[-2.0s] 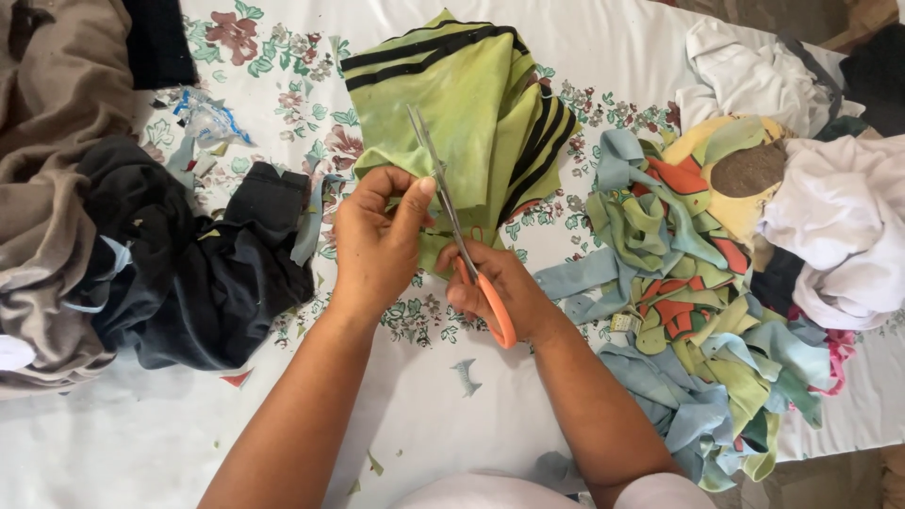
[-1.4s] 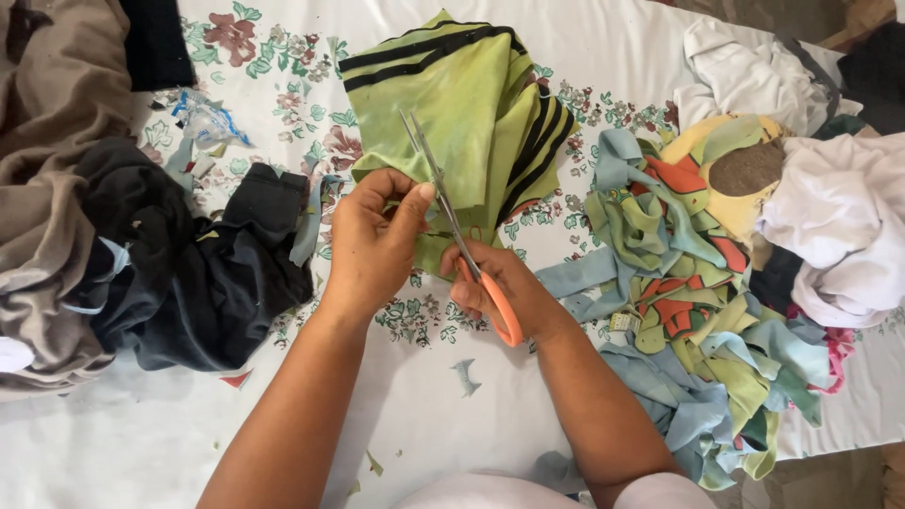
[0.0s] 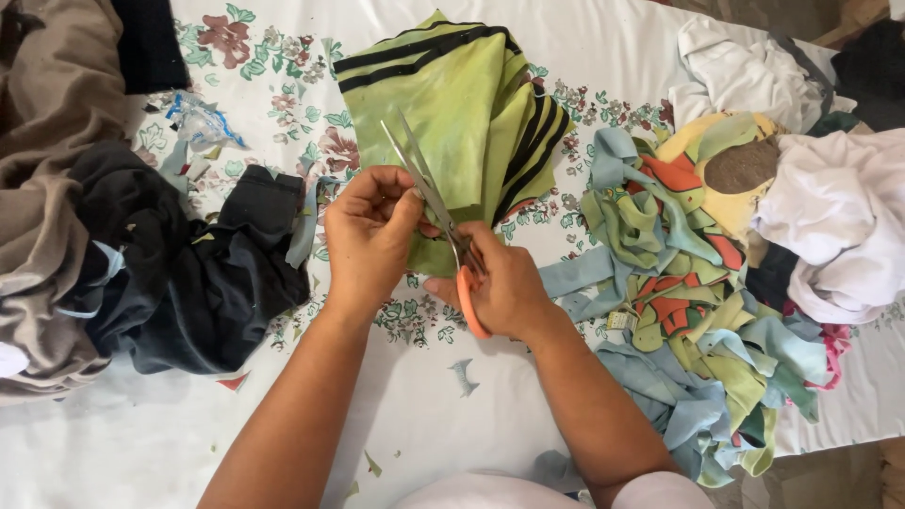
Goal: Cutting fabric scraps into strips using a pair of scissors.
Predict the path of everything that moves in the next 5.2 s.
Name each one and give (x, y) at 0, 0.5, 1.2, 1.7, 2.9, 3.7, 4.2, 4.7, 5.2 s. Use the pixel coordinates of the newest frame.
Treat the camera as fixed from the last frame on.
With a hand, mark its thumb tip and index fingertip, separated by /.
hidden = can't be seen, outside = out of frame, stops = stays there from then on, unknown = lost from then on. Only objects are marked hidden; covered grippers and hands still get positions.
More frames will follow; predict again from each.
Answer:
orange-handled scissors: (454, 240) (452, 235) (463, 237) (531, 219) (555, 210) (643, 202) (582, 212) (492, 231) (587, 198)
green fabric strip: (431, 240) (436, 242) (444, 238) (464, 243) (475, 237) (492, 215) (453, 231) (404, 217) (486, 220)
left hand: (414, 190)/(416, 184) (410, 192)/(412, 201) (419, 196)/(425, 203) (457, 221)/(457, 229) (468, 231)/(479, 222) (449, 240)/(458, 214) (426, 207)/(423, 158) (346, 173)/(306, 126) (484, 270)/(479, 223)
right hand: (427, 291)/(455, 244) (426, 292)/(454, 228) (436, 271)/(461, 217) (475, 240)/(502, 197) (502, 221)/(517, 198) (596, 180)/(609, 181) (516, 212)/(551, 198) (459, 278)/(464, 245) (545, 205)/(556, 196)

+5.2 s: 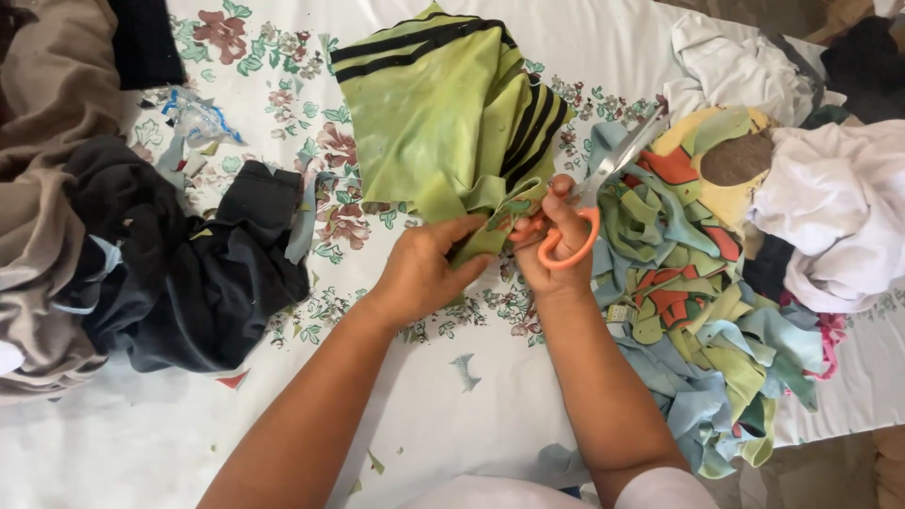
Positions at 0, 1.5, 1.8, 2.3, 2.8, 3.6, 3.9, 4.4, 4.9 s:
orange-handled scissors: (588, 192) (542, 214) (537, 222) (537, 214) (550, 210) (533, 211) (552, 205) stops
left hand: (487, 264)/(482, 218) (466, 236)/(464, 205) (459, 220)/(464, 221) (467, 224)/(475, 218) (478, 235)/(484, 222) (467, 227)/(469, 216) (485, 243)/(478, 192) (479, 233)/(478, 220) (475, 232)/(483, 225)
right hand: (546, 200)/(558, 190) (480, 235)/(511, 218) (490, 218)/(521, 199) (482, 230)/(506, 207) (493, 224)/(522, 203) (485, 230)/(507, 196) (495, 225)/(517, 194) (494, 225)/(518, 198) (494, 224)/(515, 190)

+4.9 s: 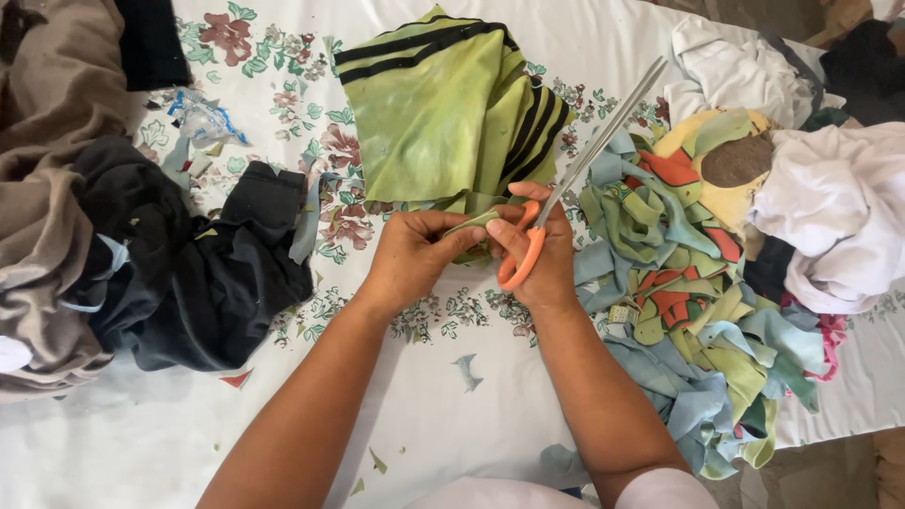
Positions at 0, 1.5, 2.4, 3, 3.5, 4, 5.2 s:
orange-handled scissors: (547, 206) (493, 227) (482, 230) (484, 233) (487, 242) (492, 247) (544, 205)
green fabric strip: (477, 223) (448, 225) (453, 225) (450, 228) (462, 228) (463, 228) (476, 230)
left hand: (477, 232)/(484, 225) (425, 192)/(430, 187) (431, 197)/(440, 199) (422, 199)/(425, 207) (414, 218)/(421, 215) (412, 228)/(423, 221) (473, 222)/(473, 219)
right hand: (495, 224)/(516, 190) (473, 271)/(489, 193) (469, 288)/(474, 199) (477, 285)/(478, 216) (486, 296)/(478, 228) (493, 300)/(480, 233) (490, 224)/(509, 187)

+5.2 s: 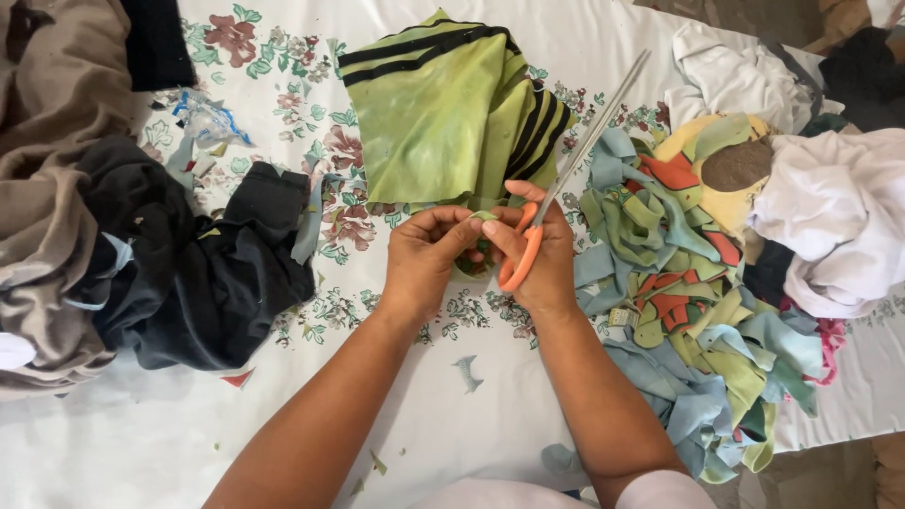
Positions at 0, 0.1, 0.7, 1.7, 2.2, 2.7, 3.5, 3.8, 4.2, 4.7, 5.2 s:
orange-handled scissors: (544, 206) (547, 209) (524, 227) (549, 198) (555, 204) (553, 210) (483, 240) (476, 255) (469, 259) stops
green fabric strip: (478, 230) (478, 229) (469, 234) (469, 224) (454, 200) (448, 197) (428, 196) (428, 189) stops
left hand: (475, 222)/(475, 220) (474, 223)/(475, 220) (461, 215)/(450, 192) (503, 290)/(501, 282) (501, 255)/(491, 226) (493, 232)/(489, 243) (399, 174)/(398, 184) (401, 177)/(396, 190) (404, 180)/(401, 196) (418, 187)/(412, 199) (415, 187)/(408, 197)
right hand: (491, 224)/(511, 188) (494, 223)/(513, 188) (485, 232)/(503, 198) (506, 225)/(518, 195) (511, 218)/(529, 197) (504, 220)/(524, 205) (470, 278)/(448, 230) (465, 302)/(436, 248) (460, 310)/(433, 253) (456, 298)/(446, 272) (448, 289)/(463, 281)

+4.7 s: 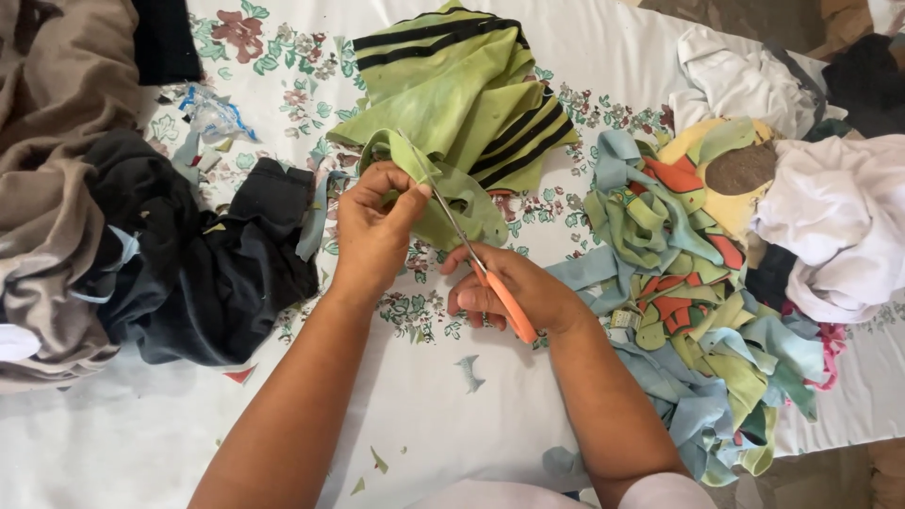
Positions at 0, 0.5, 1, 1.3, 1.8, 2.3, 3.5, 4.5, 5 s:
orange-handled scissors: (472, 254) (469, 257) (470, 255) (470, 255) (469, 253) (524, 209) (558, 203) (554, 207) (547, 213)
green fabric strip: (438, 188) (438, 188) (438, 188) (439, 188) (436, 189) (442, 188) (467, 199) (472, 203) (466, 198)
left hand: (423, 187)/(417, 199) (421, 187)/(413, 197) (424, 186)/(419, 195) (420, 186)/(417, 196) (421, 190)/(418, 200) (444, 218)/(440, 221) (482, 237)/(466, 211) (470, 229)/(454, 198) (471, 230)/(443, 203)
right hand: (460, 299)/(449, 273) (452, 290)/(466, 282) (450, 287)/(466, 281) (450, 288)/(467, 282) (458, 291)/(466, 282) (490, 229)/(489, 215) (512, 216)/(529, 207) (496, 226)/(526, 214) (490, 231)/(525, 215)

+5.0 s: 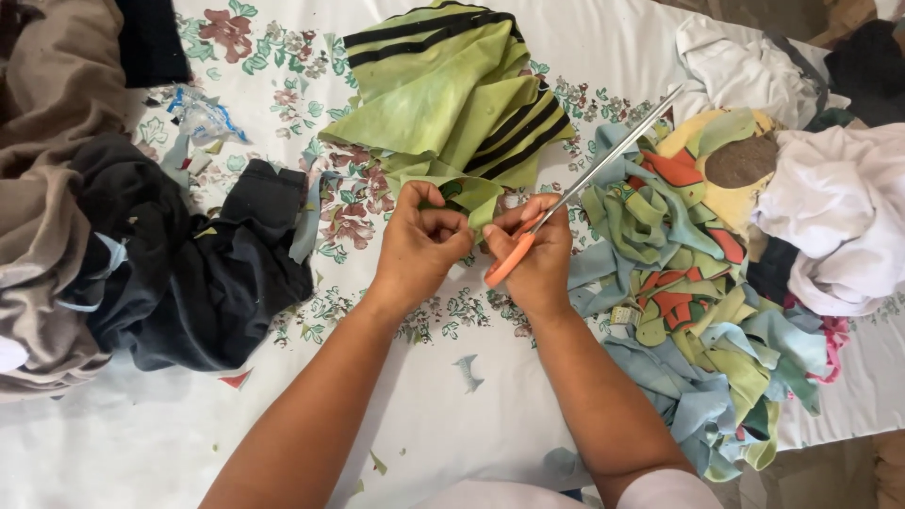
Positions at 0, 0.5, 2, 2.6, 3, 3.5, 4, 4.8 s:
orange-handled scissors: (547, 212) (539, 213) (624, 196) (491, 208) (675, 184) (543, 196) (620, 188) (596, 178)
green garment with black stripes: (452, 95) (452, 95) (452, 95) (452, 95) (471, 99) (471, 104) (431, 108) (425, 120)
green fabric strip: (464, 198) (467, 198) (496, 199) (458, 193) (551, 187) (539, 204) (559, 182) (533, 199)
left hand: (470, 231)/(441, 204) (464, 231)/(446, 204) (437, 206)/(433, 193) (462, 242)/(471, 221) (442, 217)/(440, 174) (448, 239)/(448, 187) (440, 195)/(426, 161) (428, 180)/(440, 173)
right hand: (489, 231)/(524, 214) (486, 235)/(518, 217) (596, 201)/(595, 186) (474, 239)/(502, 205) (617, 181)/(659, 171) (519, 206)/(546, 177) (585, 176)/(613, 165) (568, 190)/(590, 161)

